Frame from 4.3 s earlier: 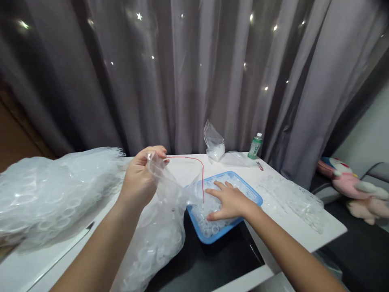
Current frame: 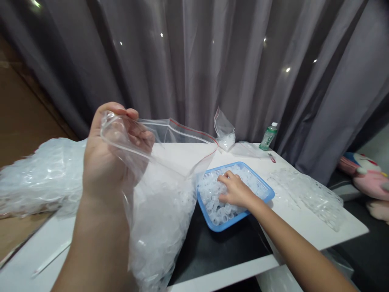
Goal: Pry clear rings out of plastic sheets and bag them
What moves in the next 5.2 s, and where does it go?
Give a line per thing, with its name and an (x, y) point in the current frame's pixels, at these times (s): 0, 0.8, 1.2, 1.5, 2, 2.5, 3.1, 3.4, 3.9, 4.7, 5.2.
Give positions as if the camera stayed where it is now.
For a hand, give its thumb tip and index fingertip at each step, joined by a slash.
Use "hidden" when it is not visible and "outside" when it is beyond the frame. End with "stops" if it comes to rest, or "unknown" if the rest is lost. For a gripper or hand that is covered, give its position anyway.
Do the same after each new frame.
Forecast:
clear zip bag with red strip, holding rings: (163, 199) (170, 199) (171, 198) (176, 200) (160, 209) (158, 203) (155, 197) (163, 199) (163, 201) (175, 208) (176, 209)
handful of clear plastic rings: (222, 188) (234, 172) (242, 166) (250, 137) (187, 156) hidden hidden hidden hidden hidden hidden
handful of clear plastic rings: hidden hidden hidden hidden hidden hidden hidden hidden (222, 185) (243, 167) (245, 163)
left hand: (127, 111)/(118, 112) (151, 118)/(143, 119) (156, 120)/(150, 122) (174, 130)/(172, 130) (158, 127)/(156, 128) (121, 113)/(113, 118) (72, 110)/(62, 112) (111, 113)/(103, 116) (104, 111)/(100, 117) (174, 136)/(176, 136) (178, 137)/(183, 138)
right hand: (221, 196)/(217, 183) (230, 178)/(229, 171) (236, 170)/(237, 165) (238, 143)/(242, 136) (172, 175)/(174, 159) (210, 129)/(213, 134) (215, 199)/(217, 174) (218, 197)/(217, 178) (221, 188)/(222, 185) (236, 171)/(234, 167) (238, 167)/(239, 165)

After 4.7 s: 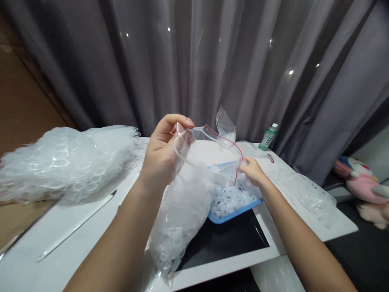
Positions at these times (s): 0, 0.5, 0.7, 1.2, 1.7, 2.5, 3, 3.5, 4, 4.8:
clear zip bag with red strip, holding rings: (185, 195) (186, 196) (187, 197) (185, 196) (168, 196) (161, 188) (170, 187) (189, 191) (195, 202) (191, 198)
handful of clear plastic rings: (244, 164) (245, 160) (248, 157) (217, 133) hidden hidden hidden hidden hidden hidden
handful of clear plastic rings: hidden hidden hidden hidden hidden hidden hidden hidden (225, 192) (240, 173)
left hand: (186, 128)/(188, 128) (190, 129)/(193, 130) (196, 132)/(196, 132) (191, 127)/(192, 129) (149, 109)/(145, 112) (121, 102)/(117, 103) (118, 104)/(120, 110) (185, 120)/(183, 126) (208, 136)/(210, 142) (205, 133)/(202, 138)
right hand: (237, 167)/(234, 164) (239, 164)/(240, 162) (243, 160)/(246, 157) (211, 140)/(215, 134) (177, 168)/(176, 144) (194, 165)/(192, 164) (228, 144)/(226, 131) (223, 212)/(219, 181) (221, 203)/(219, 184) (238, 177)/(235, 174)

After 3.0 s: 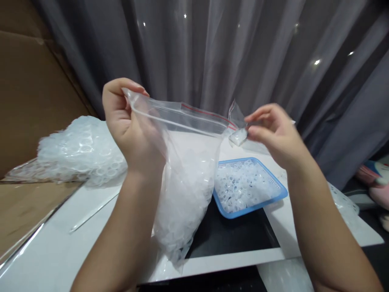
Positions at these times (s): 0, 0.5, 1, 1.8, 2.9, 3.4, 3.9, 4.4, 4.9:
clear zip bag with red strip, holding rings: (185, 177) (204, 182) (208, 194) (206, 190) (188, 179) (174, 174) (154, 166) (185, 178) (182, 173)
handful of clear plastic rings: hidden hidden (234, 187) (251, 169) (180, 119) hidden hidden hidden hidden
left hand: (138, 88)/(140, 94) (202, 109)/(199, 115) (225, 127)/(225, 134) (222, 124)/(219, 130) (167, 100)/(155, 99) unknown
right hand: (245, 137)/(243, 123) (232, 206)/(228, 175) (230, 197)/(228, 178) (249, 172)/(246, 169) (192, 131)/(194, 126) (207, 152)/(206, 153) (195, 143)/(197, 144) (228, 121)/(224, 127) (215, 191)/(216, 173)

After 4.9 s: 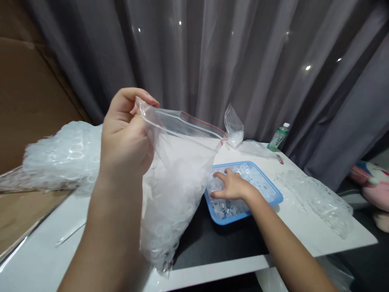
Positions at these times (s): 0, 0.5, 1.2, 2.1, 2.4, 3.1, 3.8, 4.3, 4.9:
clear zip bag with red strip, holding rings: (176, 180) (185, 182) (191, 187) hidden hidden (187, 184) (194, 192) (194, 192) (180, 199)
handful of clear plastic rings: hidden (215, 186) (257, 147) hidden hidden hidden hidden hidden hidden
handful of clear plastic rings: hidden hidden hidden hidden hidden hidden (240, 179) (259, 156) (192, 149)
left hand: (157, 101)/(148, 103) (178, 106)/(173, 110) (203, 120)/(202, 123) unknown
right hand: (211, 196)/(213, 177) (216, 191)/(214, 182) (250, 153)/(249, 150) (233, 111)/(219, 117) (238, 180)/(235, 164) (234, 209)/(231, 187) (238, 182)/(239, 180) (255, 160)/(261, 158) (193, 154)/(199, 159)

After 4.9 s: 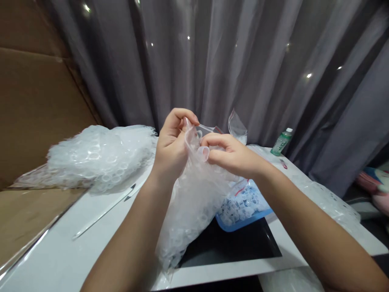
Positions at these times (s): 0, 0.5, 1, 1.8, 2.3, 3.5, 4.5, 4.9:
clear zip bag with red strip, holding rings: (191, 193) (176, 186) (156, 178) (191, 184) (194, 179) (193, 184) (187, 188) (184, 184)
handful of clear plastic rings: hidden hidden hidden hidden (215, 203) (242, 169) (204, 138) (203, 142)
left hand: (199, 122)/(196, 126) (146, 105)/(141, 106) (83, 95)/(82, 98) (178, 114)/(162, 111) (175, 110)/(169, 111) (177, 112)/(177, 114) (175, 113)/(171, 115) (166, 109)/(158, 110)
right hand: (202, 154)/(207, 159) (180, 123)/(174, 139) (213, 120)/(204, 131) (222, 199)/(229, 175) (212, 218)/(209, 187) (240, 176)/(238, 168) (204, 153)/(193, 138) (205, 154)/(179, 139)

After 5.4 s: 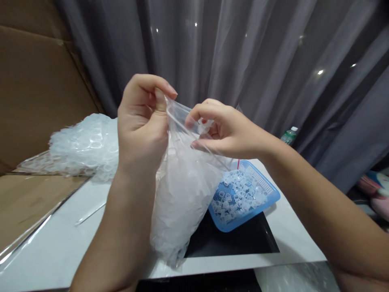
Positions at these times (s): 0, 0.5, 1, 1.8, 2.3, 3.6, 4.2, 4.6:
clear zip bag with red strip, holding rings: (185, 180) (186, 177) (185, 172) (193, 177) (189, 182) (168, 168) (177, 166) (180, 166)
handful of clear plastic rings: hidden hidden hidden (250, 163) (210, 125) hidden hidden hidden
handful of clear plastic rings: hidden hidden hidden hidden hidden hidden (242, 190) (251, 178)
left hand: (175, 98)/(173, 95) (171, 93)/(168, 96) (156, 87)/(151, 89) (176, 93)/(177, 99) (188, 102)/(190, 104) (155, 113)/(140, 93) (163, 110)/(154, 98) (157, 109)/(158, 98)
right hand: (194, 144)/(189, 134) (237, 118)/(227, 117) (234, 204)/(230, 177) (248, 167)/(251, 166) (195, 131)/(201, 134) (245, 117)/(249, 116) (238, 199)/(236, 188) (247, 182)/(247, 182)

